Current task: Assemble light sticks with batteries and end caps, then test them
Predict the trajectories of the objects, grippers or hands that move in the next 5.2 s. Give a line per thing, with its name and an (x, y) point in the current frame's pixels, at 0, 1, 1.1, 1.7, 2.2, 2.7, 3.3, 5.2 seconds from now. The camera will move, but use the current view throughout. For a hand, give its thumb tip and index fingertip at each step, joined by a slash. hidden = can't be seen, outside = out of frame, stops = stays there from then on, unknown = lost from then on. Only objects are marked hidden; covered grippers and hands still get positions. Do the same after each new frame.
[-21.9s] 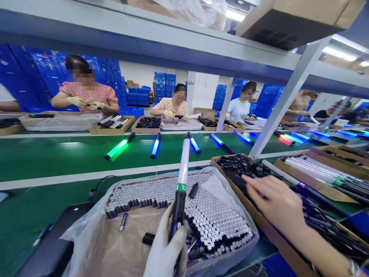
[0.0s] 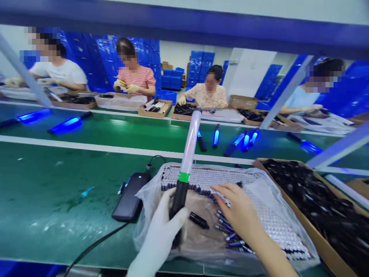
light stick with black handle: (184, 176) (180, 174) (184, 174) (198, 178) (186, 170) (185, 172) (187, 174) (194, 179)
blue battery: hidden hidden hidden hidden hidden (211, 192) (194, 198) (187, 214)
left hand: (185, 207)/(178, 191) (182, 198)/(183, 191) (184, 199)/(185, 192) (195, 212)/(186, 193) (187, 202)/(179, 187) (184, 201)/(181, 188) (188, 203)/(183, 188) (187, 206)/(191, 201)

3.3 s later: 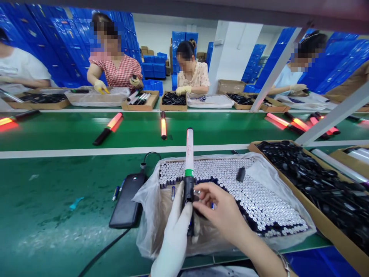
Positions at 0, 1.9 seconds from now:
light stick with black handle: (189, 174) (196, 179)
blue battery: (197, 193) (192, 211)
left hand: (191, 200)/(183, 184) (190, 203)/(193, 197)
right hand: (199, 201)/(194, 191) (197, 211)/(191, 205)

